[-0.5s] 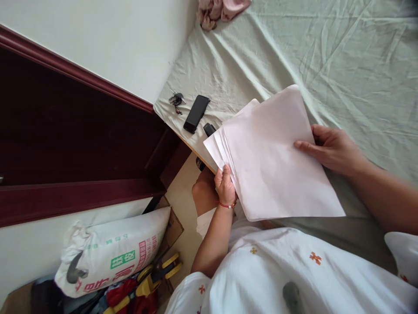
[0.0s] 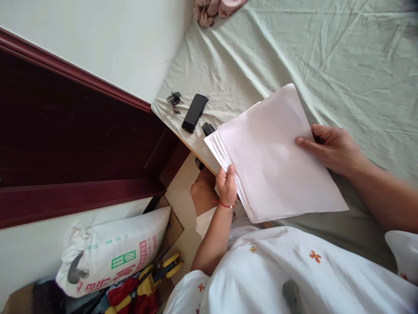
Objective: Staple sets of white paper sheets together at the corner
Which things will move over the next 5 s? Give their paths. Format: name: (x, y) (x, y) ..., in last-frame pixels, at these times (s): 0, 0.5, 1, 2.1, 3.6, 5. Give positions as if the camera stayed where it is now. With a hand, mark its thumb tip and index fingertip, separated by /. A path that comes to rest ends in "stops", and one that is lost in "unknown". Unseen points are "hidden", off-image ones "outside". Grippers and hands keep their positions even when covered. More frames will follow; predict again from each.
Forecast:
stack of white paper sheets: (271, 159) (275, 162) (276, 165) (271, 162) (235, 134) hidden
left hand: (231, 165)/(236, 165) (229, 165)/(237, 168) (236, 166)/(239, 165) (234, 167)/(237, 175) (219, 155)/(217, 148) unknown
right hand: (295, 140)/(300, 143) (297, 138)/(302, 142) (295, 139)/(300, 140) (294, 140)/(301, 143) (298, 161)/(277, 155) unknown

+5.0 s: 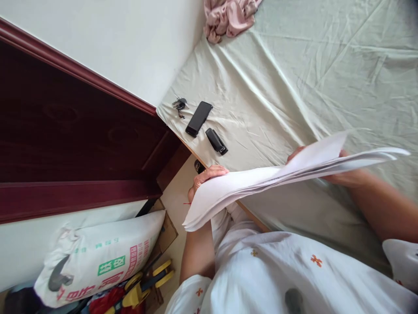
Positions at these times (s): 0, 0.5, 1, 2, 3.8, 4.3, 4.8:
stack of white paper sheets: hidden (274, 157) (269, 150) (261, 168) (284, 169) stops

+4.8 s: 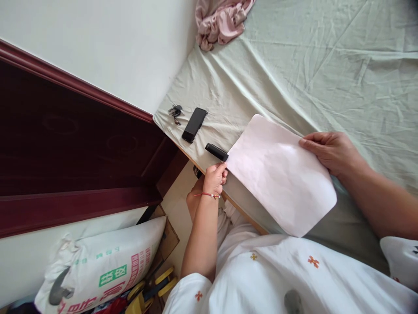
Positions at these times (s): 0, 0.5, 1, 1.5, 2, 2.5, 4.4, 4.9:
stack of white paper sheets: (281, 172) (280, 173) (280, 173) (281, 173) (277, 160) (274, 152) (271, 168) (270, 166)
left hand: (231, 161)/(224, 168) (223, 160)/(222, 165) (223, 160)/(223, 151) (223, 162)/(224, 152) (224, 164)/(222, 151) (221, 173)/(225, 165) (231, 175)/(229, 175) (233, 176)/(226, 176)
right hand: (298, 142)/(298, 147) (298, 143)/(298, 149) (299, 143)/(298, 149) (298, 143)/(297, 149) (303, 139)/(302, 144) (308, 132)/(310, 135) (292, 152)/(293, 155) (292, 151)/(290, 153)

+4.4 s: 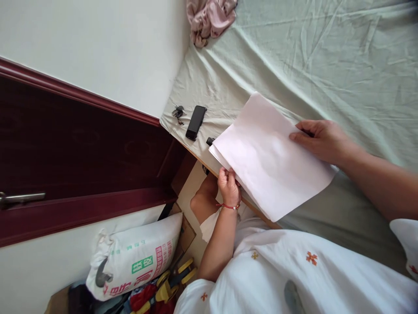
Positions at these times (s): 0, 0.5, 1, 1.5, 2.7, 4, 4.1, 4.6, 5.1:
left hand: (231, 167)/(230, 168) (234, 168)/(228, 169) (231, 170)/(235, 171) (237, 172)/(234, 170) (236, 175)/(232, 179) (238, 170)/(236, 177) (234, 172)/(235, 178) (232, 174)/(235, 176) (240, 174)/(231, 168)
right hand: (291, 137)/(293, 141) (292, 137)/(290, 140) (291, 136)/(289, 139) (288, 138)/(288, 139) (291, 137)/(293, 140) (285, 142)/(285, 126) (285, 143)/(285, 129) (290, 138)/(289, 140) (286, 143)/(287, 139)

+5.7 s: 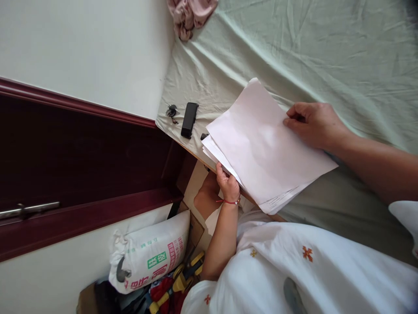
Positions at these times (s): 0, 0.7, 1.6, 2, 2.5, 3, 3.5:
stack of white paper sheets: (265, 147) (262, 150) (261, 153) (262, 153) (262, 151) (263, 154) (262, 158)
left hand: (234, 168)/(224, 160) (227, 165)/(227, 162) (217, 166)/(222, 160) (224, 164)/(228, 162) (223, 164)/(227, 162) (220, 165)/(222, 159) (219, 165)/(223, 161)
right hand: (285, 123)/(285, 125) (279, 130)/(278, 130) (276, 133)/(277, 134) (275, 132)/(277, 134) (276, 132)/(280, 134) (275, 131)/(291, 136) (273, 136)/(288, 140)

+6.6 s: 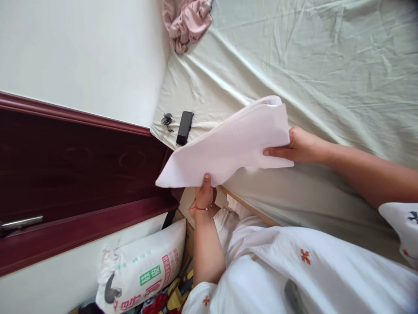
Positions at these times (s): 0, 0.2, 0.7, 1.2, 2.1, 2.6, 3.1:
stack of white paper sheets: (229, 148) (227, 143) (239, 172) (254, 181) (243, 175) (271, 189) (271, 175)
left hand: (206, 174)/(205, 168) (201, 174)/(201, 166) (199, 183)/(202, 183) (210, 181)/(212, 186) (208, 180)/(207, 192) (224, 187)/(208, 202) (221, 168)/(215, 164)
right hand: (266, 154)/(274, 155) (264, 151)/(273, 151) (267, 143)/(260, 123) (264, 151)/(259, 136) (275, 158)/(270, 168) (265, 143)/(258, 130) (273, 137)/(279, 146)

